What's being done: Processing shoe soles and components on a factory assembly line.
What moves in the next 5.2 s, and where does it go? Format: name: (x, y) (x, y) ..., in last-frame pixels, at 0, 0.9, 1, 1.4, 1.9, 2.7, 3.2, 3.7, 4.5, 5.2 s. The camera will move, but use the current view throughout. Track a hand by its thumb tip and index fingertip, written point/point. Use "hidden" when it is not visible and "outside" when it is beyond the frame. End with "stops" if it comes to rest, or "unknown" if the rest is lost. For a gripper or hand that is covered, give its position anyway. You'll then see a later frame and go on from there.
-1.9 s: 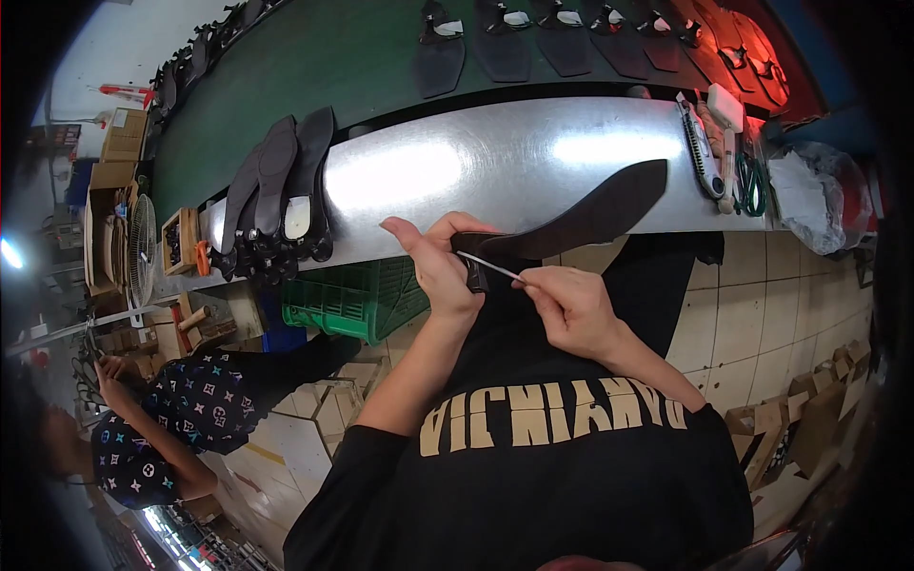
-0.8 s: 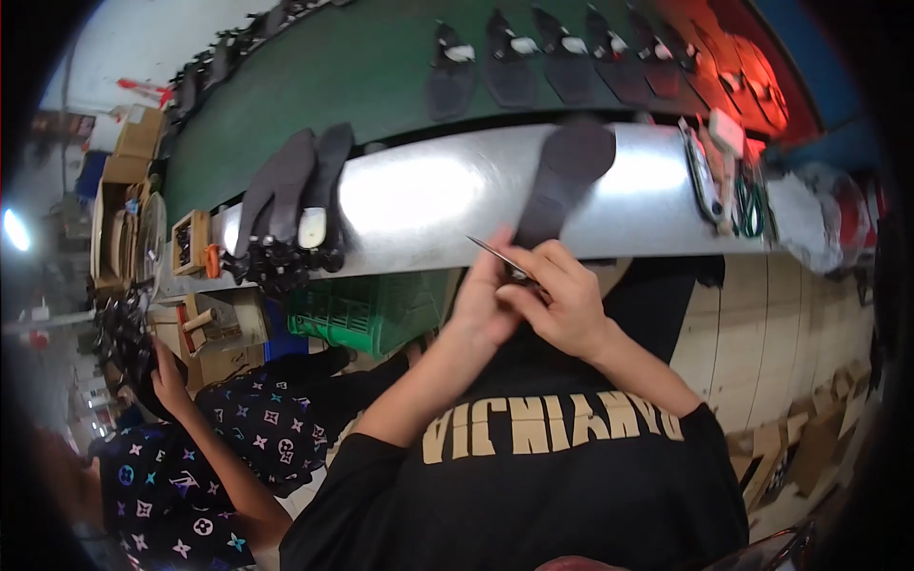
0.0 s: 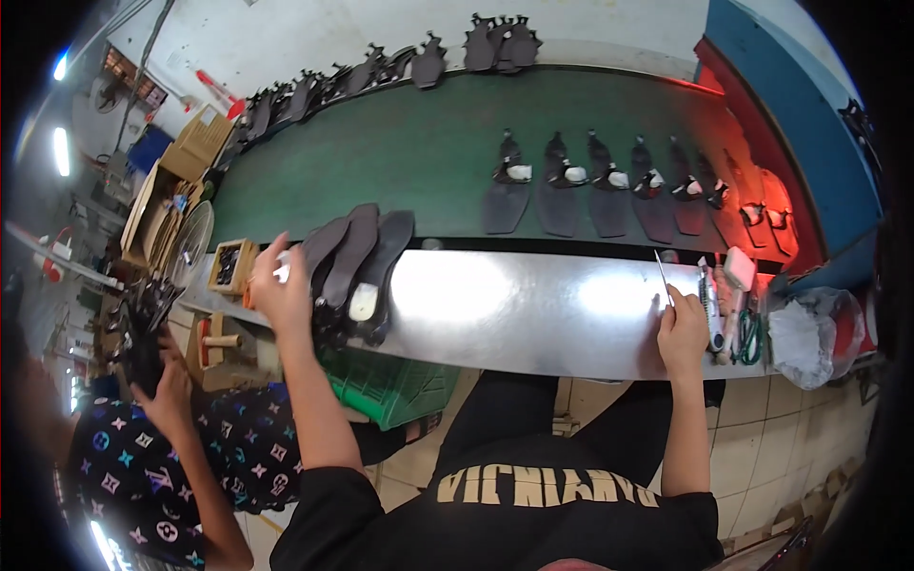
thin metal tool with wooden handle: (668, 293) (690, 310) stops
black high-heeled shoe sole: (507, 186) (514, 186) (554, 246) (574, 368) (567, 395) (573, 400) (576, 405) (573, 405) (577, 399) (566, 401)
left hand: (299, 251)/(288, 238) (516, 191)/(509, 175) (540, 245)/(539, 223) (523, 374)/(529, 349) (519, 381)/(525, 354) (521, 391)/(529, 361) (511, 397)/(530, 370) (516, 399)/(541, 372) (528, 389)/(544, 363) (525, 380)/(537, 358)
right hand: (669, 310)/(669, 287) (659, 317)/(664, 294) (645, 325)/(646, 304) (584, 400)/(613, 380) (569, 420)/(576, 378) (571, 415)/(574, 378) (573, 418)/(574, 380) (567, 414)/(570, 379) (564, 411)/(560, 399) (551, 418)/(560, 406)

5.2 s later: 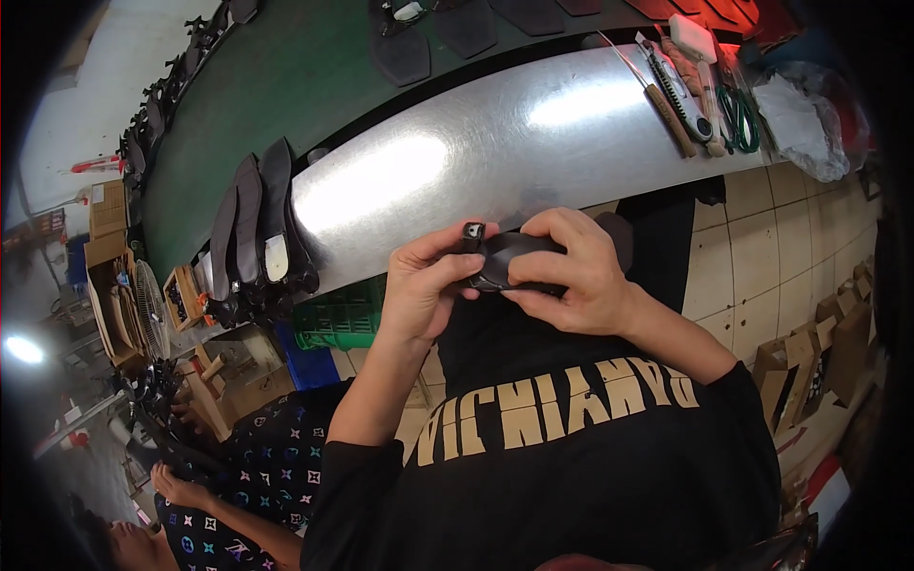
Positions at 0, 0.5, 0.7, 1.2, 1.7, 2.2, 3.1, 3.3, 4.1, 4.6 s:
thin metal tool with wooden handle: (653, 93) (653, 93) (653, 93) (653, 93) (627, 74) (505, 262) (517, 255) (493, 262) (475, 331) (455, 250)
black high-heeled shoe sole: (531, 257) (541, 264) (544, 268) (547, 256) (452, 173) (478, 139) (512, 190) (536, 192) (429, 131) (454, 147)
left hand: (466, 252)/(471, 218) (467, 243)/(492, 241) (481, 255)/(500, 252) (487, 259)/(490, 254) (399, 234)/(408, 214) (436, 201)/(459, 199) (353, 248)/(441, 238) (344, 250)/(441, 234) (370, 195)/(422, 196) (420, 214)/(431, 200)
right hand: (518, 289)/(520, 271) (520, 271)/(536, 262) (522, 273)/(536, 262) (525, 265)/(521, 250) (636, 96)/(636, 66) (521, 265)/(495, 204) (529, 262)/(505, 254) (515, 267)/(504, 258) (496, 318)/(496, 316) (456, 245)/(430, 216)

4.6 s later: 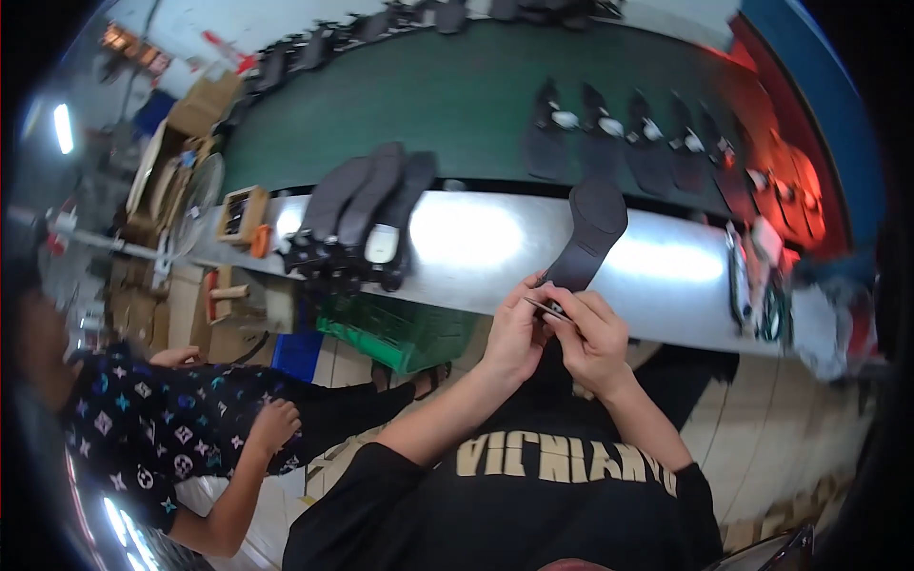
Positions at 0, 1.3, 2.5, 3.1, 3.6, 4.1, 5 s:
thin metal tool with wooden handle: (561, 317) (714, 247) (715, 275) stops
black high-heeled shoe sole: (586, 246) (321, 199) stops
black high-heeled shoe sole: (547, 133) (529, 135) (591, 342) (591, 345) (593, 350) stops
left hand: (529, 280)/(539, 274) (534, 133)/(523, 123) (544, 328)/(551, 299) (547, 332)/(557, 304) (546, 337)/(559, 306) (538, 347)/(559, 320) (540, 342)/(563, 310)
right hand: (553, 316)/(552, 284) (707, 276)/(718, 244) (594, 369)/(603, 322) (592, 370)/(600, 325) (597, 368)/(601, 323) (589, 368)/(596, 328) (578, 363)/(578, 353)

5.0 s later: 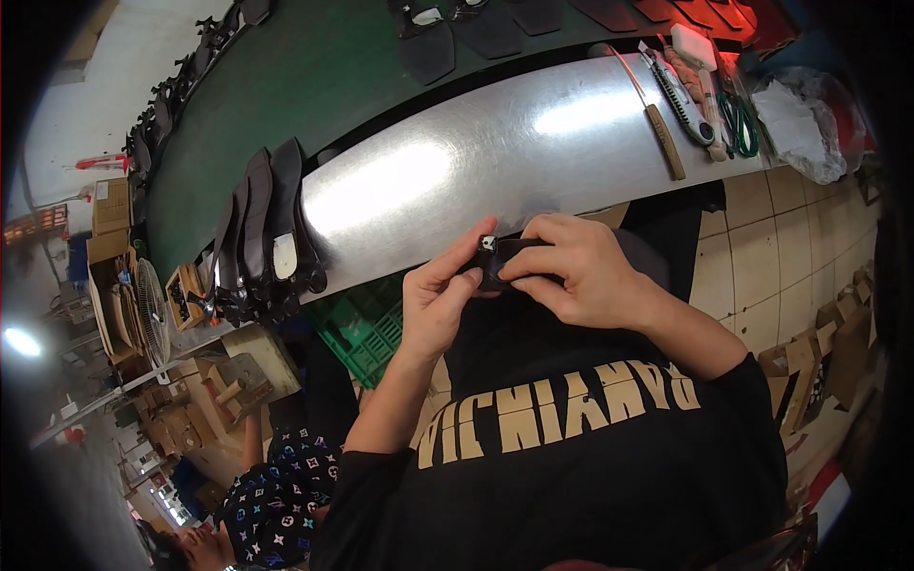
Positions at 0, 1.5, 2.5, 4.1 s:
thin metal tool with wooden handle: (651, 111) (651, 111) (622, 112) (476, 270)
black high-heeled shoe sole: (543, 260) (541, 273) (474, 168) (544, 195)
left hand: (476, 275)/(484, 228) (486, 265)/(493, 259) (423, 230)/(444, 216) (341, 255)/(438, 243)
right hand: (525, 282)/(519, 271) (517, 282)/(527, 266) (631, 134)/(624, 110) (496, 275)/(493, 271)

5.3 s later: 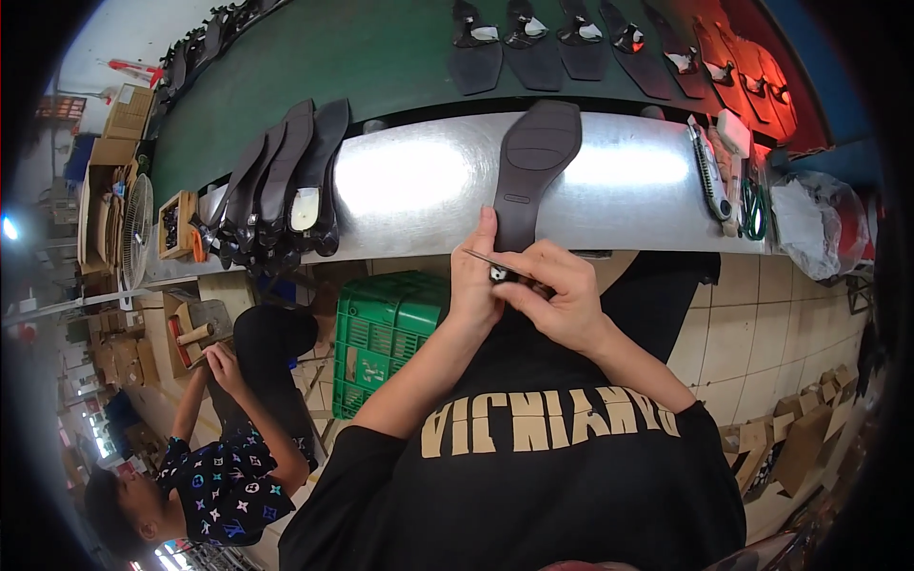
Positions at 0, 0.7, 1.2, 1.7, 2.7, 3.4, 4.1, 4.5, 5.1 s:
thin metal tool with wooden handle: (511, 271) (565, 186) (674, 160) (685, 178) stops
black high-heeled shoe sole: (526, 186) (375, 143) (244, 178) stops
black high-heeled shoe sole: (474, 49) (474, 49) (474, 49) (472, 52) (579, 245) (581, 262) (590, 281) (584, 277) (583, 277)
left hand: (477, 211)/(514, 230) (332, 167)/(338, 162) (203, 152)/(198, 154) (472, 41)/(457, 35) (517, 241)/(523, 210) (522, 256)/(527, 220) (515, 277)/(539, 243) (519, 273)/(547, 239) (520, 270)/(542, 234)
right hand: (503, 292)/(496, 256) (573, 212)/(549, 172) (679, 171)/(679, 151) (693, 184)/(702, 150) (591, 279)/(599, 231) (588, 290)/(585, 241) (585, 296)/(578, 245) (577, 290)/(573, 243) (566, 305)/(559, 282)

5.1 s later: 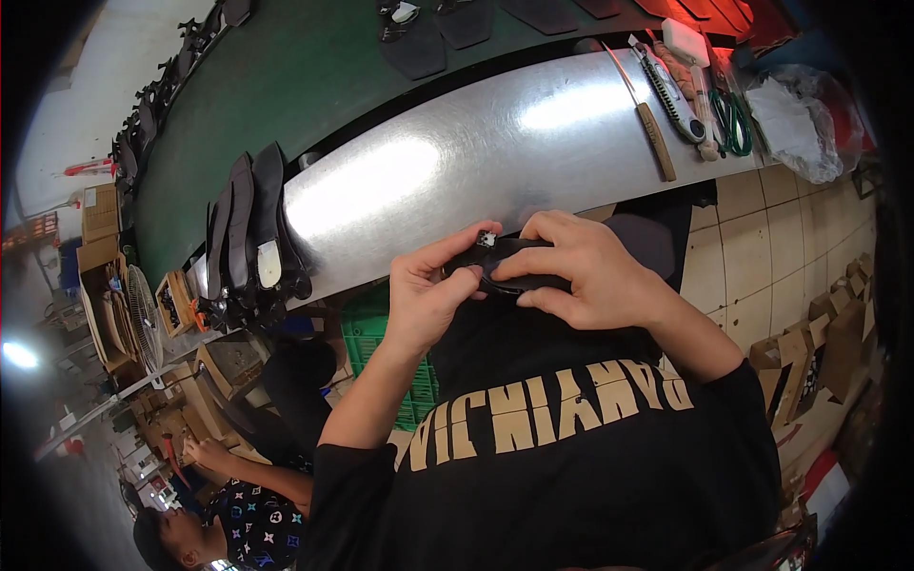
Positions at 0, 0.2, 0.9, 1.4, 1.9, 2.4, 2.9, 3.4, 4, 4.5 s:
thin metal tool with wooden handle: (641, 108) (641, 108) (641, 108) (641, 108) (641, 108) (610, 107) (509, 245) (500, 269) (490, 293) (472, 334)
black high-heeled shoe sole: (543, 260) (541, 263) (538, 270) (543, 271) (545, 264) (458, 169) (498, 164) (528, 182) (513, 177) (375, 130)
left hand: (472, 271)/(485, 226) (475, 261)/(484, 218) (466, 253)/(485, 223) (494, 270)/(502, 257) (483, 267)/(488, 266) (410, 231)/(429, 216) (441, 218)/(467, 218) (388, 231)/(453, 231) (351, 242)/(431, 238) (347, 208)/(398, 208)
right hand: (530, 297)/(512, 277) (522, 300)/(519, 273) (527, 285)/(515, 246) (528, 280)/(530, 247) (525, 278)/(520, 266) (612, 135)/(607, 109) (517, 259)/(497, 222) (505, 271)/(486, 235) (508, 300)/(496, 297) (488, 314)/(487, 315)

